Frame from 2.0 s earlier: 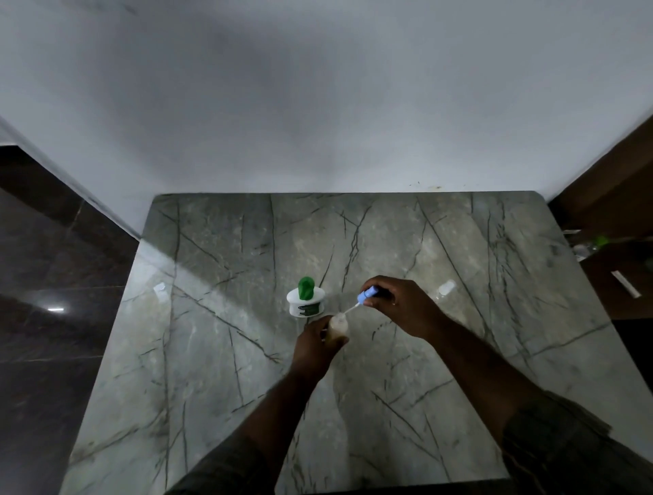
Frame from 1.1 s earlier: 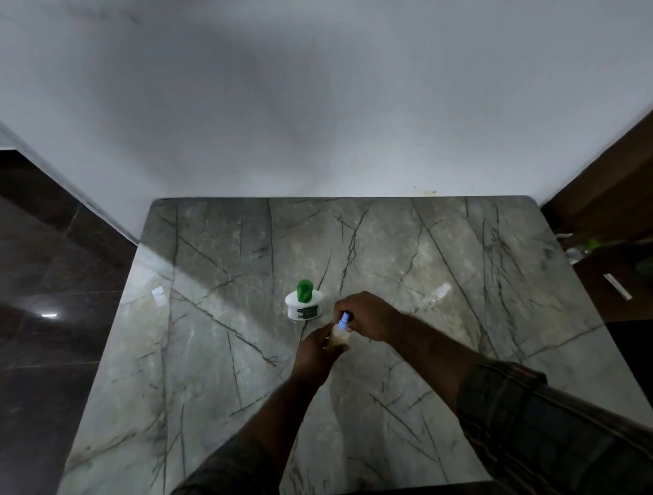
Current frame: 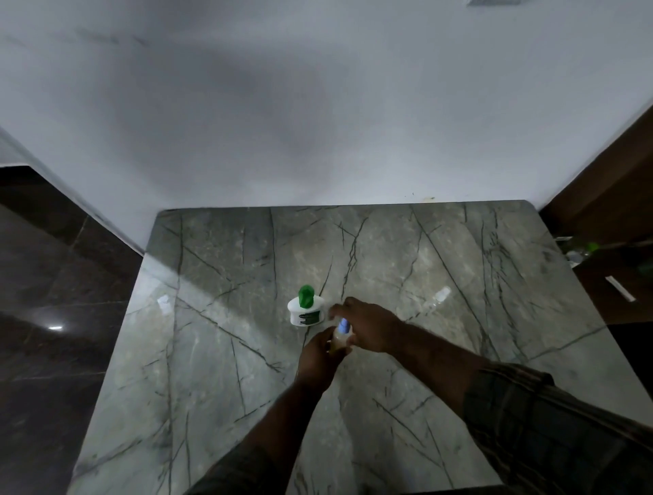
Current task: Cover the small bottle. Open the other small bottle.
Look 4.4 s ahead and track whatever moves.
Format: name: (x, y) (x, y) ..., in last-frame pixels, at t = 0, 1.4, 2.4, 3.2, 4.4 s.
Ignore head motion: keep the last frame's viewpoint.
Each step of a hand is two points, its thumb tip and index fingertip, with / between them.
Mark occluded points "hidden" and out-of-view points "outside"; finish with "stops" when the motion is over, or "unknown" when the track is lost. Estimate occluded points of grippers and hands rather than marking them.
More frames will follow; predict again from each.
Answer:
small clear plastic bottle: (340, 340) (356, 310) stops
blue spray cap: (343, 327) (362, 298) stops
small clear plastic bottle: (431, 304) (431, 304) hidden (386, 285) (331, 359)
white spray cap: (443, 294) (443, 294) hidden (404, 274) (339, 339)
left hand: (350, 351)/(345, 335) (340, 353)/(329, 332) (334, 360)/(333, 344) (355, 344)/(346, 323) (345, 364)/(337, 351)
right hand: (344, 337)/(336, 318) (352, 315)/(357, 301) (424, 293)/(433, 273) (402, 278)/(399, 273) (346, 341)/(339, 344)

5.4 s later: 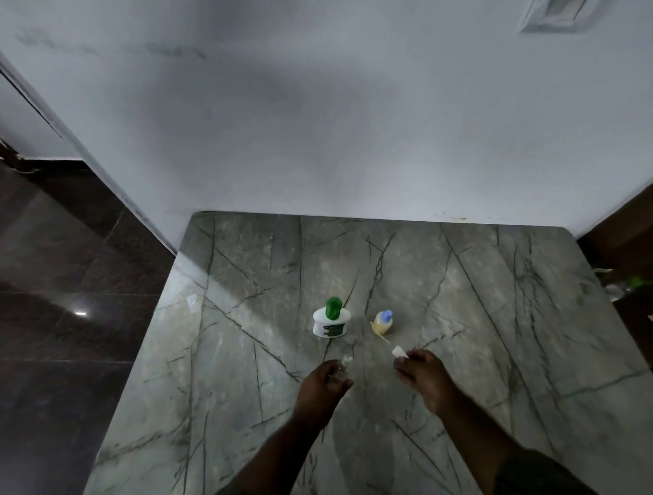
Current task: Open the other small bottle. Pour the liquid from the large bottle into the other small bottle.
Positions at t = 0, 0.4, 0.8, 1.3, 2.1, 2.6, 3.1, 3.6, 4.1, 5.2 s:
small clear plastic bottle: (341, 371) (332, 379) (332, 373) (326, 345) (326, 338) stops
white spray cap: (400, 353) (382, 341) stops
left hand: (354, 383)/(348, 370) (343, 390)/(338, 378) (342, 382)/(340, 373) (339, 346)/(333, 339) (336, 336)/(336, 336) (336, 336)/(335, 335) (339, 339)/(336, 338) (342, 339)/(329, 332) (339, 338)/(326, 329) (340, 339)/(333, 333)
right hand: (398, 365)/(403, 361) (377, 344)/(388, 352) (384, 342)/(399, 347) (328, 303)/(331, 302) (328, 303)/(331, 304) (326, 306)/(338, 300) stops

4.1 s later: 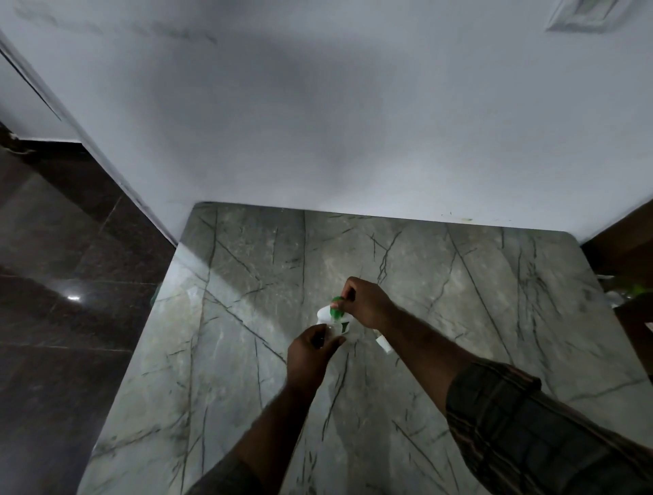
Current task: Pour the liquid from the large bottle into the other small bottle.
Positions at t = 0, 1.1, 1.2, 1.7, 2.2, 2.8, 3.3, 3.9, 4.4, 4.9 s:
left hand: (344, 338)/(330, 328) (344, 339)/(338, 333) (343, 339)/(337, 335) (344, 340)/(339, 337) (344, 337)/(341, 336) (343, 339)/(339, 342) stops

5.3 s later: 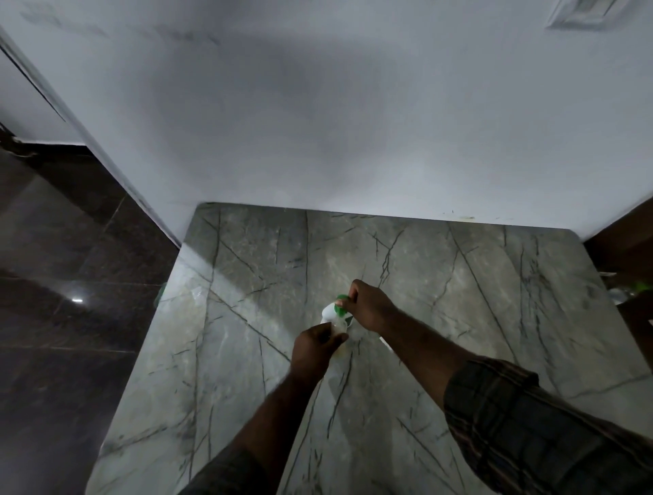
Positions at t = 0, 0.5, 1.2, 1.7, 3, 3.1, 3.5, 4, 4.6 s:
left hand: (347, 334)/(340, 340) (346, 333)/(340, 339) (347, 333)/(342, 333) (347, 329)/(340, 332) (346, 331)/(342, 333) (347, 330)/(341, 332) (349, 331)/(343, 328) stops

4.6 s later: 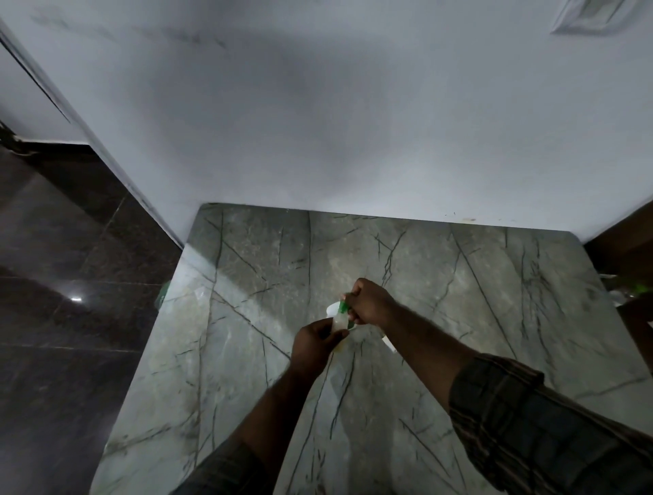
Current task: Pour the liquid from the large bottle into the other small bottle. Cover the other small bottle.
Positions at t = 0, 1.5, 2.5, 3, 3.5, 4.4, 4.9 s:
small clear plastic bottle: (340, 325) (343, 324) (343, 326) (342, 323) (340, 324) (337, 331) (348, 334)
white spray cap: (389, 343) (389, 343) (389, 343) (389, 343) (389, 343) (382, 352) (434, 344)
left hand: (347, 331)/(345, 326) (350, 330)/(349, 327) (351, 332)/(347, 324) (350, 330)/(346, 321) (349, 331)/(344, 319) (347, 336)/(344, 326) (358, 346)/(351, 331)
right hand: (342, 294)/(350, 299) (340, 297)/(356, 294) (341, 298)/(356, 300) (339, 295)/(356, 299) (405, 292)/(405, 301) (380, 353)/(386, 351) (429, 348)/(435, 342)

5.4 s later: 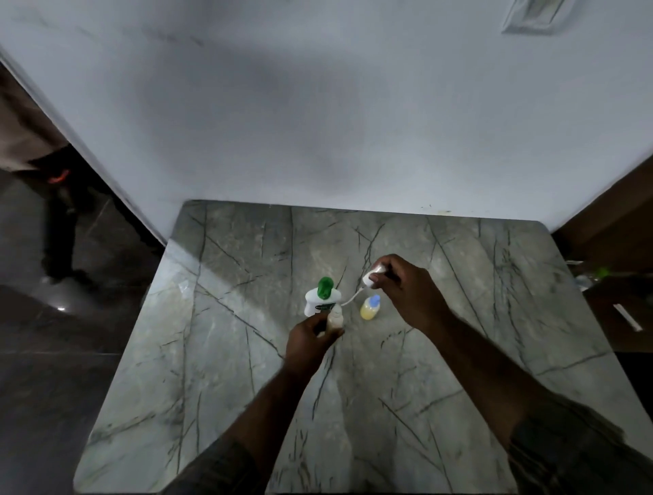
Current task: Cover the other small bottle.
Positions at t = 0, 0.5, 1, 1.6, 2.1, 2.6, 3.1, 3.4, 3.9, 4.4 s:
small clear plastic bottle: (335, 320) (337, 319) (338, 320) (342, 327) (341, 331) (342, 329) (345, 330) (344, 330) (343, 330) (350, 334)
white spray cap: (373, 276) (361, 274) (348, 295) (347, 310) (345, 317) (348, 312) (351, 316) (350, 315) (348, 316) (354, 317)
left hand: (343, 331)/(339, 319) (344, 329)/(338, 318) (344, 331)/(339, 317) (347, 337)/(344, 322) (348, 338)/(345, 324) (348, 337)/(346, 322) (351, 339)/(348, 322) (351, 339)/(348, 324) (350, 337)/(347, 321) (354, 341)/(353, 326)
right hand: (374, 274)/(375, 274) (358, 271)/(362, 272) (346, 298)/(346, 290) (335, 311)/(348, 306) (343, 329)/(330, 301) (333, 319)/(345, 305) (345, 321)/(347, 316) (341, 322)/(350, 315) (340, 329)/(341, 303) (343, 323)/(355, 320)

